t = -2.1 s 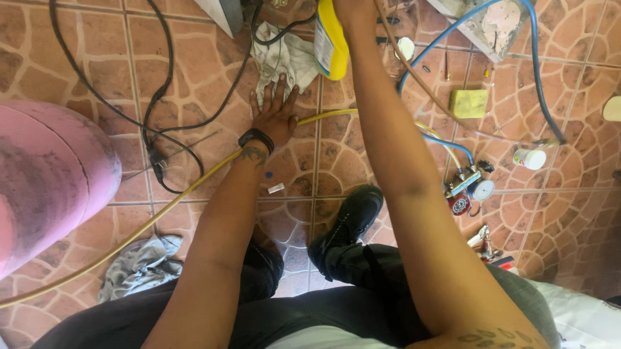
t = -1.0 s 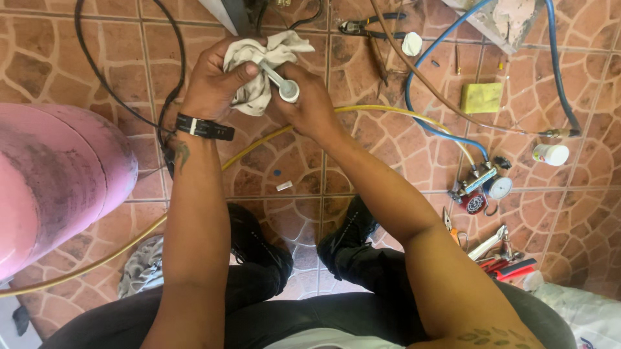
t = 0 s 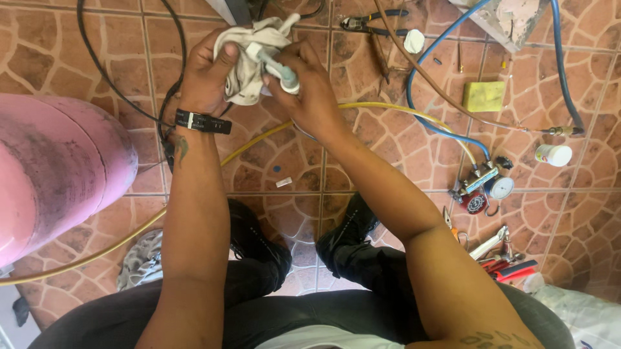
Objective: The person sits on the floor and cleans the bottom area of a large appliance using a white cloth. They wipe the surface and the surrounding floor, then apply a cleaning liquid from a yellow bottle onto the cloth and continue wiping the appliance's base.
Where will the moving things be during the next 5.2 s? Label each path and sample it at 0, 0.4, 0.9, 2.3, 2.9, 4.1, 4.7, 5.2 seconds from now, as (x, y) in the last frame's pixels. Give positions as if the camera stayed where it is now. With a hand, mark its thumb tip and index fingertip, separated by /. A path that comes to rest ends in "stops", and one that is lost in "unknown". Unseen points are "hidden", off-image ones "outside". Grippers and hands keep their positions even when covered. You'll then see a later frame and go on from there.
white cloth: (248, 60) (249, 62) (216, 44) (334, 55) outside outside outside outside
yellow spray bottle: (293, 99) (289, 95) (271, 103) stops
left hand: (233, 47)/(247, 35) (224, 39)/(247, 31) (170, 11)/(186, 1) (184, 26)/(181, 21) (260, 84)/(225, 50) (258, 86)/(223, 53) stops
right hand: (268, 78)/(273, 61) (266, 77)/(272, 58) (247, 103)/(253, 79) (360, 28)/(366, 27) outside outside outside outside

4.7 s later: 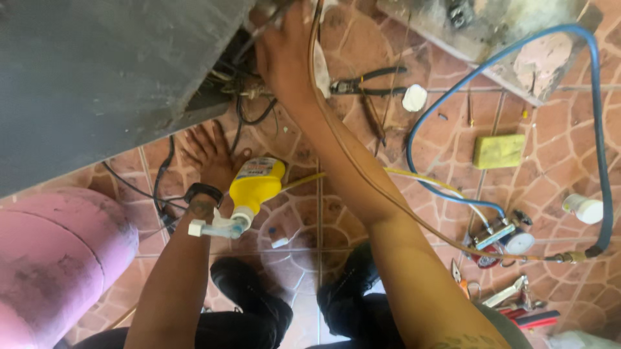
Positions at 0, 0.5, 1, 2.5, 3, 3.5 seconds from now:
white cloth: (318, 58) (319, 64) (294, 30) (335, 51) hidden hidden
right hand: (263, 39)/(257, 25) (259, 24)/(257, 7) (271, 38)/(271, 21) outside unknown

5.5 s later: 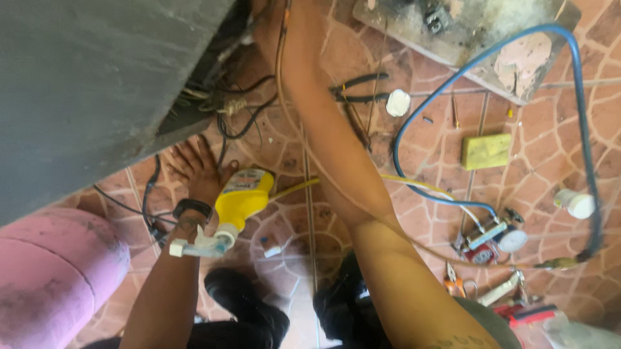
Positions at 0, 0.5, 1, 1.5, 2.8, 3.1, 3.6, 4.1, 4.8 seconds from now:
white cloth: hidden (302, 49) (321, 31) (310, 38) hidden (371, 60) (307, 53) (291, 47) (269, 38)

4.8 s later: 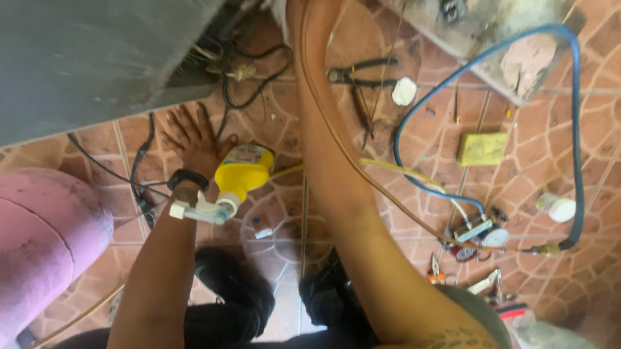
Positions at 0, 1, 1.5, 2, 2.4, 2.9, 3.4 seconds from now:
white cloth: (280, 15) (282, 64) hidden hidden hidden (304, 47) (313, 51)
right hand: outside (273, 28)/(252, 21) unknown

